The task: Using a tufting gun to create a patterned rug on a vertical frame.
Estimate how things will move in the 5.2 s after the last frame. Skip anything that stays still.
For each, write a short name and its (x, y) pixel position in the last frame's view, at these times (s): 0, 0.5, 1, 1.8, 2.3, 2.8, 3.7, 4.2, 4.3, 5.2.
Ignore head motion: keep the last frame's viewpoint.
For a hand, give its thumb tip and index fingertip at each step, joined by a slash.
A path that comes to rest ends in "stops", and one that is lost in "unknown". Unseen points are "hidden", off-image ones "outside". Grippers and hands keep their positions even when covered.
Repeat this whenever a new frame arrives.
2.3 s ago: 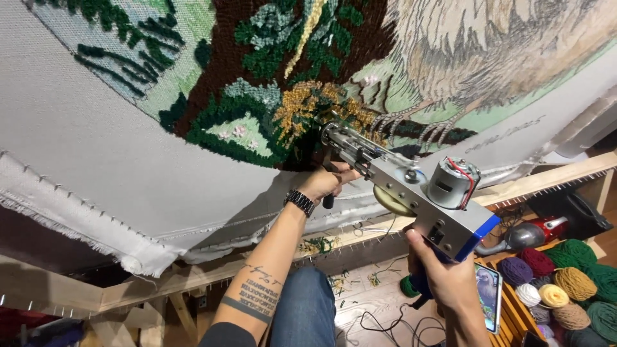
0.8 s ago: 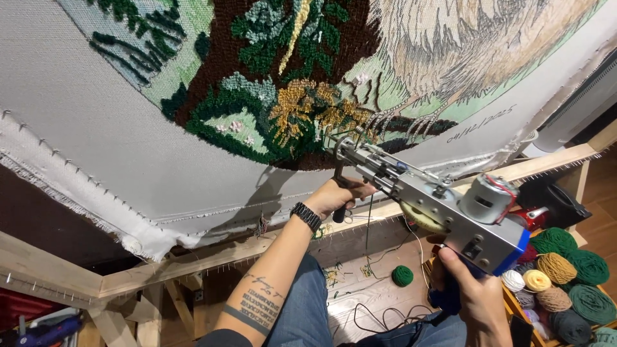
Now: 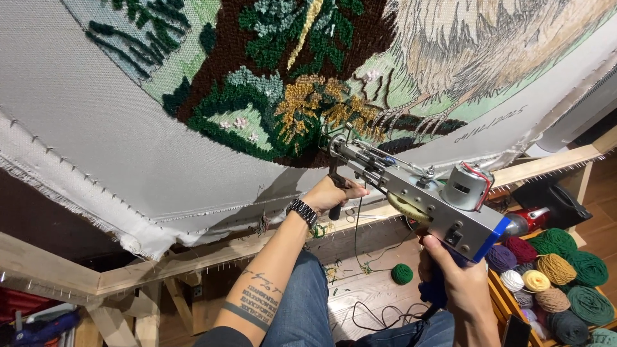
silver and blue tufting gun: (426, 199) (405, 186) (403, 182) (407, 176) (426, 192) (455, 211) (411, 190) (402, 179) (402, 178) (407, 176)
left hand: (367, 193)/(364, 194) (357, 173)/(352, 175) (345, 177)/(353, 169) (357, 160)/(350, 162) (365, 172)/(361, 178) (386, 197)/(382, 201) (364, 180)/(358, 181) (355, 166)/(350, 162) (353, 166)/(351, 167) (354, 160)/(356, 159)
right hand: (427, 237)/(427, 244) (401, 220)/(405, 226) (399, 218)/(404, 239) (404, 213)/(410, 218) (425, 232)/(427, 239) (455, 257)/(463, 244) (413, 230)/(418, 234) (402, 215)/(415, 209) (401, 215)/(414, 213) (405, 211)/(409, 221)

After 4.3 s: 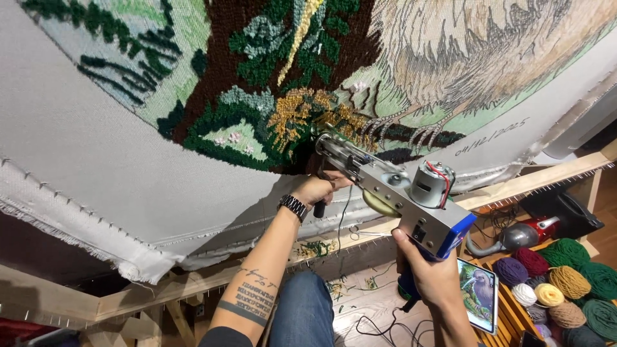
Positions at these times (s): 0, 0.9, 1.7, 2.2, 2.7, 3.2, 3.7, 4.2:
silver and blue tufting gun: (400, 195) (405, 192) (468, 233) (467, 232) (463, 231) stops
left hand: (350, 183)/(349, 183) (351, 176)/(353, 175) (369, 201)/(375, 186) (313, 152)/(311, 146) (313, 155)/(308, 147) (324, 175)/(314, 164) (317, 172)/(316, 168) (314, 154)/(311, 151)
right hand: (399, 234)/(413, 231) (402, 230)/(407, 240) (471, 284)/(460, 267) (472, 284)/(469, 273) (469, 284)/(469, 276) (469, 283)/(471, 281) stops

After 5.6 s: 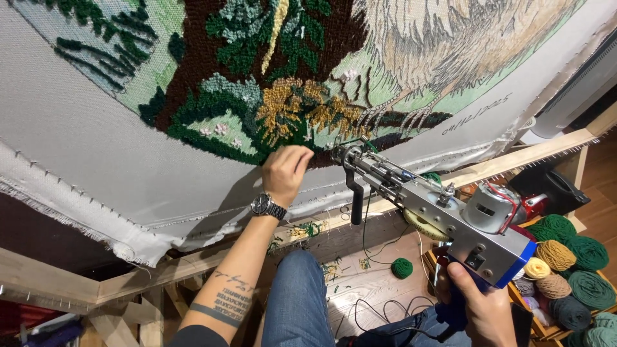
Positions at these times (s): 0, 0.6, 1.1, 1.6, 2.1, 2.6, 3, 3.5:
silver and blue tufting gun: (443, 209) (443, 209) (443, 209) (442, 208) (419, 213) (332, 230) (328, 268) (330, 273)
left hand: (310, 156)/(310, 152) (316, 146)/(313, 143) (316, 165)/(300, 141) (315, 177)/(311, 155) (338, 210)/(336, 189) (288, 233)/(288, 234) (285, 281)/(283, 294) (261, 303)/(254, 292)
right hand: (451, 264)/(455, 261) (451, 263)/(458, 259) (452, 262)/(458, 255) (449, 260)/(454, 257) (447, 258)/(430, 244) (351, 267)/(355, 239) (343, 297)/(342, 275) (374, 232)/(374, 219)

